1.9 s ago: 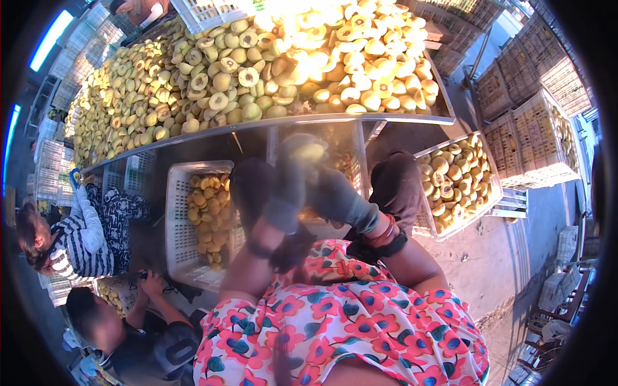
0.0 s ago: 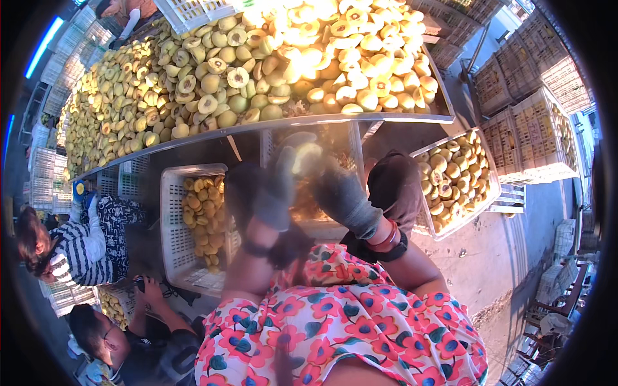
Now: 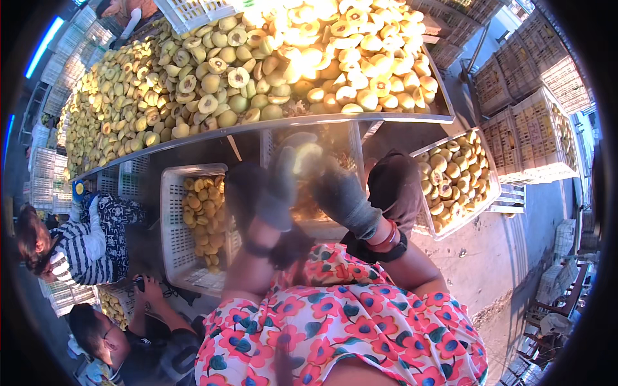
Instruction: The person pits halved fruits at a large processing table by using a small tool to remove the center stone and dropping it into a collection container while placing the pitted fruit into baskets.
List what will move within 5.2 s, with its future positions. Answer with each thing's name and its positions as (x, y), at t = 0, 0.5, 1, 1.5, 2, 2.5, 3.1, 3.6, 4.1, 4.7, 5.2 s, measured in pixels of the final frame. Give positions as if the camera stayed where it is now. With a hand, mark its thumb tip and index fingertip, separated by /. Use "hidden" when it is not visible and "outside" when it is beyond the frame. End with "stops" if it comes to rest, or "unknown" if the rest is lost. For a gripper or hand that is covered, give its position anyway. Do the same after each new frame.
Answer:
yellow peach half: (306, 156) (302, 161) (294, 153) (299, 154) (294, 160) (291, 165) (293, 165) (296, 170) (270, 164) hidden hidden
small wooden-handled pitting tool: hidden hidden (328, 155) (315, 169) (317, 177) (311, 179) (307, 185) (303, 190) (290, 196) (313, 188) (314, 183)
left hand: (288, 146)/(311, 139) (270, 153)/(310, 153) (293, 156)/(293, 140) (304, 161)/(292, 140) (289, 172)/(289, 142) (309, 185)/(291, 149) (306, 182)/(295, 154) (306, 183)/(302, 160) (254, 159)/(271, 149) (242, 116)/(229, 119) (263, 114)/(247, 103)
right hand: (312, 182)/(319, 174) (306, 192)/(306, 182) (314, 170)/(322, 162) (308, 188)/(311, 178) (302, 196)/(296, 182) (303, 204)/(294, 189) (297, 203)/(292, 182) (301, 216)/(290, 201) (289, 222)/(279, 205) (310, 201)/(311, 201) (310, 196)/(310, 196)

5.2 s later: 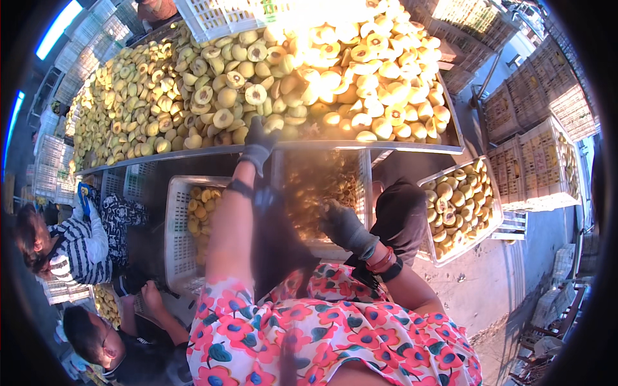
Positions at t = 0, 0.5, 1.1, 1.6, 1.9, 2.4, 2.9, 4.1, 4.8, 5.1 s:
yellow peach half: (273, 124) (317, 191) (319, 204) (318, 207) (251, 192) hidden hidden hidden hidden hidden
yellow peach half: hidden hidden (300, 121) (300, 121) (300, 121) (300, 121) (305, 121) (335, 183) (281, 183) hidden
small wooden-handled pitting tool: (325, 207) hidden hidden (321, 222) (318, 219) (320, 212) (327, 202) (344, 190) (313, 214) (327, 203)
left hand: (279, 131)/(264, 119) (295, 187)/(311, 163) (324, 211)/(311, 174) (319, 212)/(319, 187) (244, 181)/(239, 175) (300, 124)/(283, 113) (307, 125)/(296, 114) (324, 179)/(326, 166) (247, 168)/(273, 162) (216, 156)/(207, 156)
right hand: (321, 219)/(321, 219) (315, 212)/(320, 207) (314, 224)/(310, 210) (314, 243)/(302, 226) (312, 233)/(306, 215) (316, 224)/(322, 226) (319, 216)/(322, 216) (328, 205)/(336, 200) (313, 236)/(311, 231) (318, 223)/(321, 218)

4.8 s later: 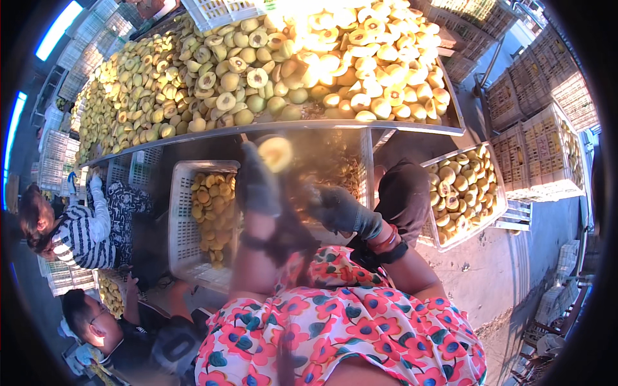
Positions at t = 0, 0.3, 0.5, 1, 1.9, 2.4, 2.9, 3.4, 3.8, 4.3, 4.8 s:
yellow peach half: (290, 114) (290, 114) (290, 114) (285, 101) (314, 145) (314, 150) (310, 155) (308, 156) (306, 157) (307, 161) (310, 163)
small wooden-handled pitting tool: (311, 190) (325, 182) (327, 182) (330, 176) (329, 162) hidden hidden hidden hidden hidden (313, 185)
left hand: (245, 146)/(271, 141) (216, 139)/(208, 140) (284, 111)/(273, 108) (284, 100)/(285, 98) (309, 150)/(310, 133) (328, 165)/(317, 138) (326, 174)/(314, 141) (322, 183)/(311, 142) (319, 183)/(309, 144) (280, 154)/(312, 150) (316, 164)/(322, 162)
right hand: (311, 212)/(309, 208) (317, 202)/(320, 197) (317, 198)/(322, 195) (324, 194)/(328, 191) (319, 177)/(325, 173) (316, 183)/(318, 174) (314, 199)/(308, 183) (316, 195)/(307, 179) (316, 193)/(303, 176) (305, 198)/(298, 184) (306, 205)/(303, 199)

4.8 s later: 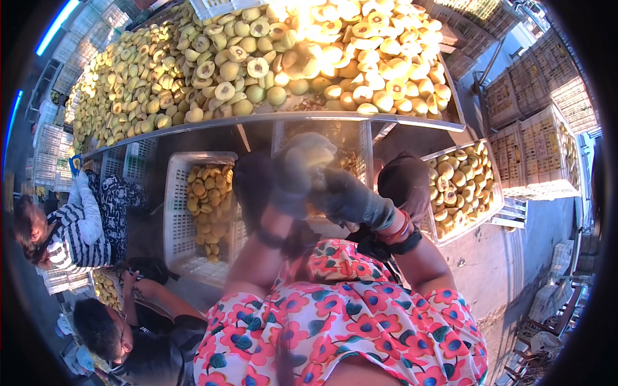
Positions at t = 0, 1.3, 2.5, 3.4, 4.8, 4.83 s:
yellow peach half: (316, 154) (239, 155) hidden hidden hidden hidden
small wooden-handled pitting tool: (319, 177) (321, 173) (326, 149) (316, 166) (490, 34) (475, 29)
left hand: (322, 155)/(328, 153) (209, 150)/(239, 138) (150, 268)/(153, 267) (315, 169)/(315, 153) (235, 32)/(224, 25) (239, 33)/(227, 25)
right hand: (311, 197)/(308, 191) (325, 193)/(319, 187) (323, 169)/(319, 159) (313, 192)/(317, 158) (492, 44)/(482, 30) (474, 38)/(464, 26)

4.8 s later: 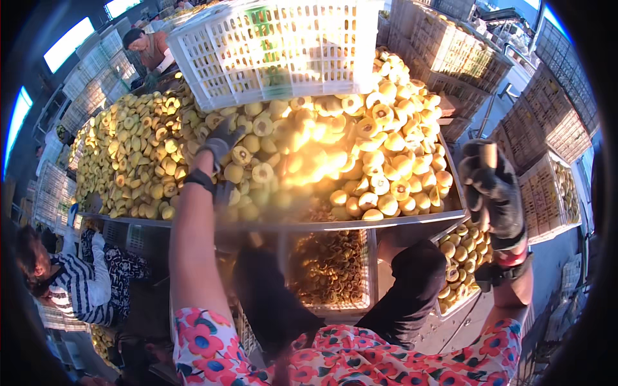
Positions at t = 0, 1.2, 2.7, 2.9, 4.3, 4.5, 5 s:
small wooden-handled pitting tool: (489, 155) hidden (348, 172) (349, 175) (338, 183) (336, 184) (341, 179)
left hand: (241, 129)/(229, 115) (280, 151)/(265, 132) (261, 111)/(241, 98) (267, 112)/(244, 96) (233, 122)/(221, 108) (257, 134)/(248, 120) (295, 145)/(283, 129)
right hand: (487, 172)/(478, 148) (526, 45)/(520, 42) (342, 183)/(345, 165) (345, 183)/(347, 167) (338, 192)/(338, 178) (338, 194)/(336, 180) (340, 188)/(340, 174)

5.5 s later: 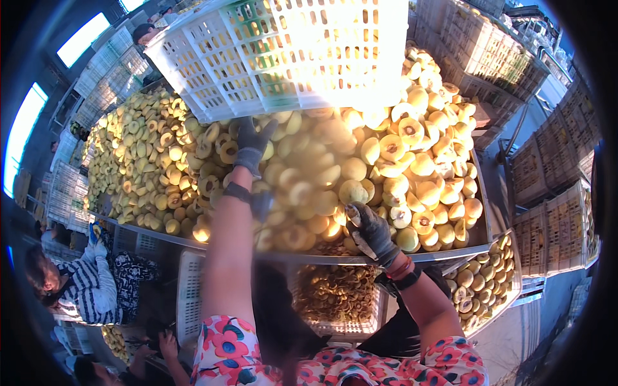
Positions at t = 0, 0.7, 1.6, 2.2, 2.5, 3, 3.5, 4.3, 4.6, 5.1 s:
small wooden-handled pitting tool: (352, 213) (348, 216) (424, 101) (411, 23) (410, 19) (423, 57) (428, 61) (408, 16) (403, 16) (409, 36)
white plastic crate with green marking: (285, 58) (285, 58) (273, 43) (275, 31) (274, 28) (274, 41) (265, 51) (270, 34) (275, 21) (270, 32)
left hand: (277, 125)/(254, 107) (274, 110)/(266, 108) (221, 100)/(177, 104) (192, 62)/(183, 62) (192, 62)/(180, 62) (205, 90)/(180, 85) (209, 124)/(175, 120) (196, 75)/(177, 75) (203, 58)/(186, 60) (196, 83)/(179, 80)
right hand: (354, 226)/(349, 209) (347, 226)/(345, 209) (411, 108)/(414, 100) (398, 33)/(403, 21) (395, 25)/(400, 20) (409, 59)/(413, 54) (414, 63)/(418, 53) (396, 19)/(396, 17) (388, 17)/(391, 18) (397, 39)/(397, 31)

